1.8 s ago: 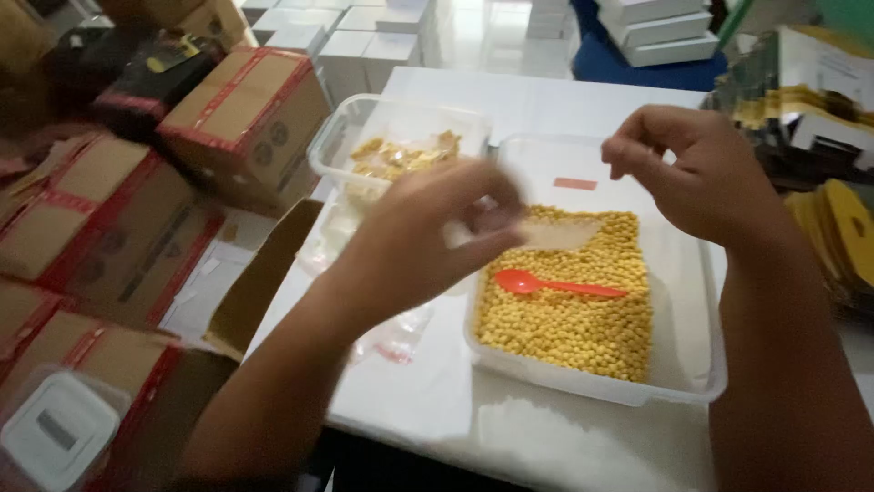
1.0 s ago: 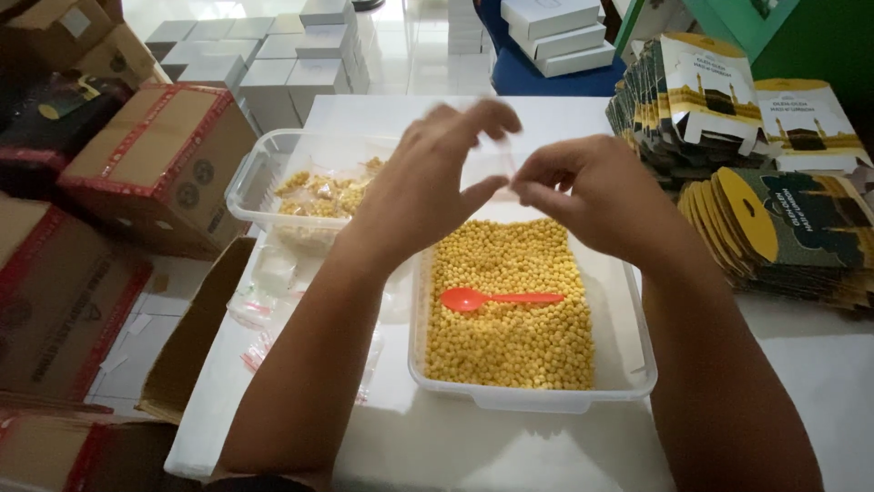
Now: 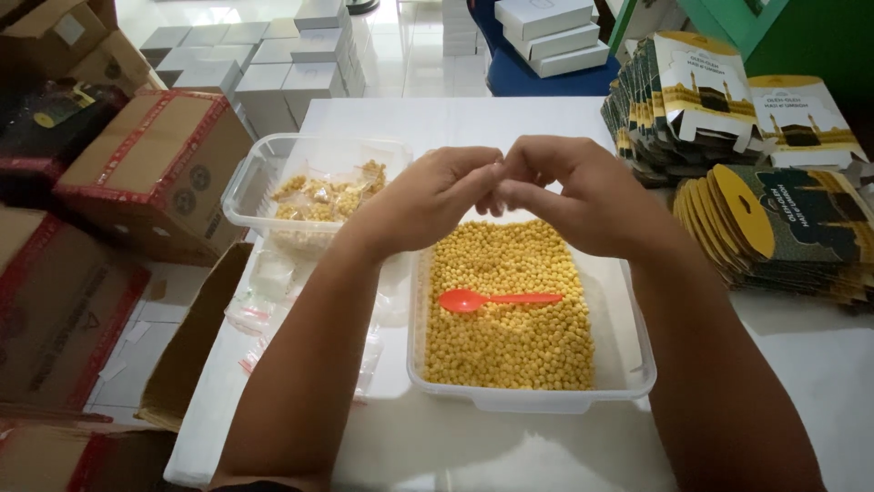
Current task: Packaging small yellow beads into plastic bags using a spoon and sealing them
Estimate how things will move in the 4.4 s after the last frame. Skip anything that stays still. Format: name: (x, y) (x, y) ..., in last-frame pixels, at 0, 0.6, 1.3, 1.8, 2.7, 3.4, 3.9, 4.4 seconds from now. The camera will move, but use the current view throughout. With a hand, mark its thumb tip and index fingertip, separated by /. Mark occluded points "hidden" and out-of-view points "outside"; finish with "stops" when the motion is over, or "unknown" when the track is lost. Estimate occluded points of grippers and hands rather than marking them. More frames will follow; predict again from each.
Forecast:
red plastic spoon: (494, 298) (494, 298) (494, 298) (494, 298) (494, 298) (494, 298) (476, 277) (465, 288)
small clear zip bag: (500, 198) (509, 196) (509, 191) (517, 158) (537, 163) (507, 153) (501, 167) (501, 166)
left hand: (500, 162)/(520, 189) (500, 184)/(497, 197) (512, 183)/(499, 188) (532, 186)/(524, 131) (542, 183)/(542, 144) (517, 167)/(518, 136) (521, 179)/(516, 153) (517, 178)/(517, 155)
right hand: (497, 190)/(501, 200) (512, 185)/(529, 212) (517, 174)/(523, 198) (518, 166)/(535, 182) (516, 155)/(544, 197) (516, 253)/(532, 272) (495, 275)/(504, 280) (475, 275)/(476, 290)

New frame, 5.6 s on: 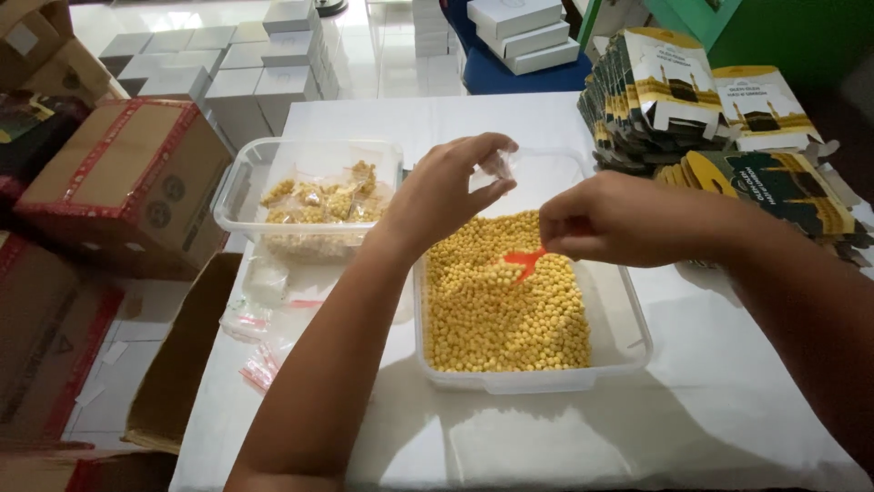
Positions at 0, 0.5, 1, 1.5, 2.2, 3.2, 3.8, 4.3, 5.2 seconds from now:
red plastic spoon: (530, 258) (575, 175) (570, 178) (563, 177) (503, 341) (586, 167) (574, 148) (498, 305) (573, 180)
small clear zip bag: (494, 169) (497, 187) (499, 192) (499, 197) (493, 158) (505, 185) (498, 181) (483, 151) (497, 183)
left hand: (506, 186)/(512, 149) (521, 207)/(518, 178) (518, 217)/(518, 181) (519, 219)/(520, 190) (507, 147)/(507, 130) (524, 209)/(522, 175) (520, 189)/(517, 172) (491, 137)/(497, 110) (512, 200)/(521, 154)
right hand: (555, 248)/(550, 255) (606, 168)/(608, 173) (599, 172)/(603, 176) (593, 163)/(612, 180) (509, 322)/(524, 326) (613, 161)/(623, 167) (617, 137)/(639, 148) (510, 292)/(516, 303) (611, 173)/(606, 179)

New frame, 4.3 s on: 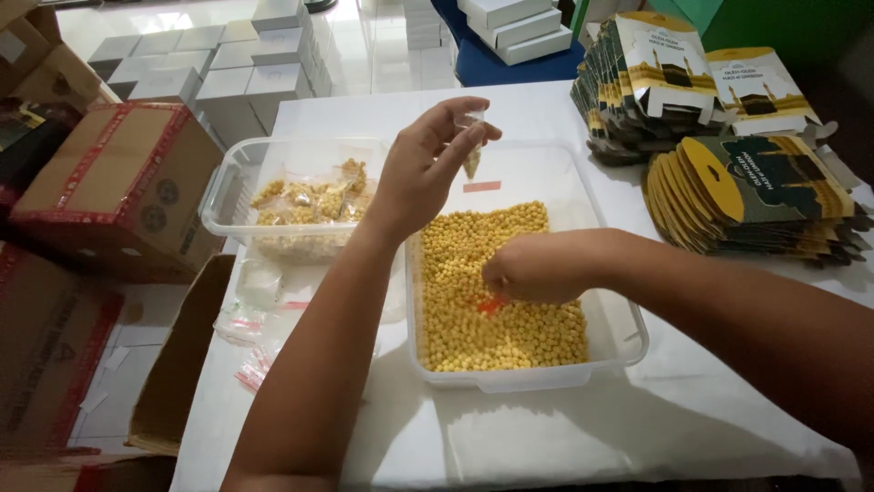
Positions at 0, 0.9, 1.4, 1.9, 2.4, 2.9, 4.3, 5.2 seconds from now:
red plastic spoon: (494, 301) (565, 172) (562, 165) (558, 163) (547, 219) (502, 290) stops
small clear zip bag: (472, 145) (488, 178) (495, 183) (499, 185) (490, 171) (481, 172) (495, 157) (503, 172)
left hand: (481, 130)/(486, 102) (505, 194)/(512, 146) (515, 206)/(518, 144) (515, 209)/(520, 146) (504, 172)/(505, 134) (505, 177)/(498, 137) (482, 133)/(483, 134) (492, 151)/(487, 150)
right hand: (506, 287)/(513, 298) (605, 164)/(600, 169) (598, 151)/(603, 162) (593, 153)/(606, 157) (584, 204)/(585, 221) (510, 158)/(517, 162) (517, 128)/(518, 137) (501, 147)/(504, 153)

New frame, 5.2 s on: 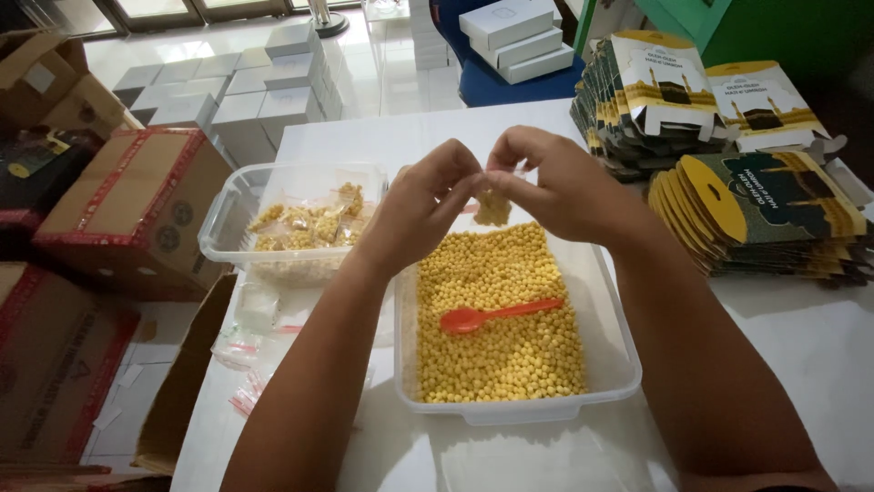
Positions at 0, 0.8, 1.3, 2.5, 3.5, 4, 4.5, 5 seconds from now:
small clear zip bag: (492, 200) (474, 187) (374, 142) hidden hidden hidden hidden hidden
small clear zip bag: hidden hidden hidden hidden (282, 434) (291, 459) (293, 322) (472, 229)
left hand: (479, 179)/(475, 178) (460, 162)/(458, 169) (365, 115)/(357, 94) (296, 440)/(284, 443) (318, 462)/(294, 417) outside/(297, 479) (294, 302)/(308, 301) (473, 235)/(485, 161)
right hand: (488, 175)/(493, 181) (497, 173)/(502, 179) (496, 161)/(516, 183) (489, 195)/(511, 203) (491, 201)/(512, 206) (490, 204)/(512, 209) (488, 190)/(508, 194) (474, 214)/(477, 198)

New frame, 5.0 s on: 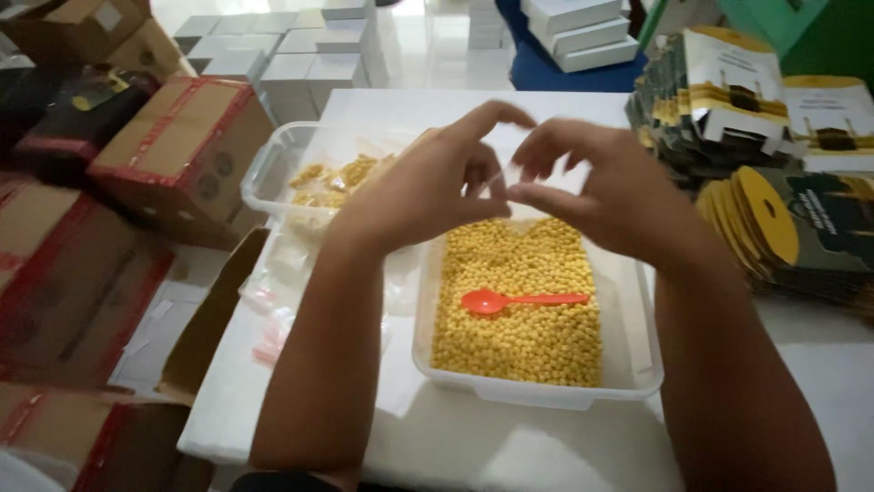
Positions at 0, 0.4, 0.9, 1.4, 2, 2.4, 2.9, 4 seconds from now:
small clear zip bag: (508, 208) (494, 219) (488, 195) (508, 194) (512, 194) (508, 191) (520, 180) (536, 140)
left hand: (508, 214)/(531, 139) (501, 193)/(503, 196) (489, 176)/(494, 174) (521, 180)/(500, 185) (526, 159)/(519, 183) (508, 159)/(522, 158) (516, 168)/(507, 172) (540, 170)/(545, 114)
right hand: (512, 193)/(517, 178) (514, 215)/(514, 211) (516, 186)/(505, 194) (518, 176)/(519, 190) (508, 184)/(518, 193) (507, 178)/(517, 188) (526, 162)/(532, 181) (530, 140)/(548, 167)

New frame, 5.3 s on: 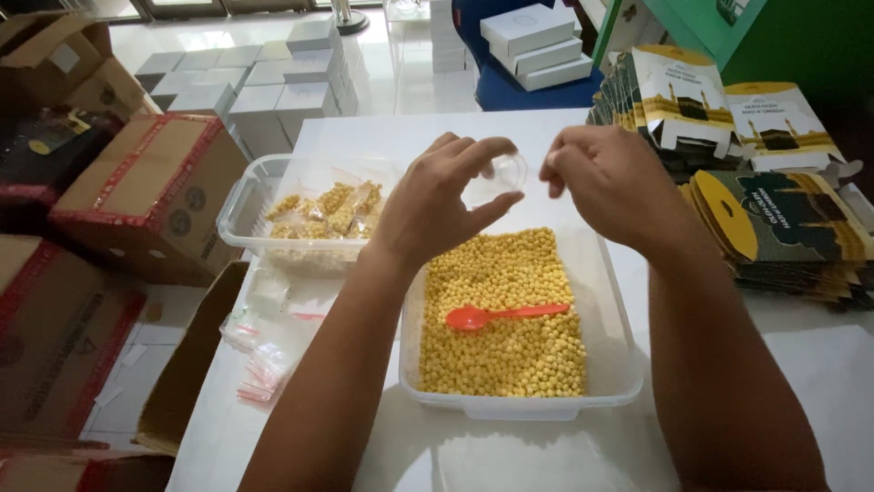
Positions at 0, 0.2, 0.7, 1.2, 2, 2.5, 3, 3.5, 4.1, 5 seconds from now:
red plastic spoon: (503, 314) (503, 314) (489, 332) (473, 356) (580, 208) (572, 211) (572, 188) (511, 345) (531, 282) (556, 190)
small clear zip bag: (501, 175) (500, 174) (500, 195) (503, 194) (502, 215) (500, 220) (501, 216) (496, 186) (490, 189) (501, 215)
left hand: (512, 197)/(518, 148) (509, 194)/(508, 157) (512, 216)/(515, 179) (515, 216)/(518, 177) (514, 234)/(515, 205) (509, 242)/(515, 214) (508, 231)/(515, 211) (507, 181)/(499, 165) (512, 208)/(501, 184) (515, 236)/(509, 209)
right hand: (556, 149)/(549, 186) (519, 254)/(515, 254) (515, 321)/(522, 321) (490, 329)/(496, 346) (612, 201)/(615, 199) (593, 207)/(604, 206) (597, 186)/(622, 193) (534, 324)/(529, 332) (553, 267)/(555, 283) (617, 176)/(610, 189)

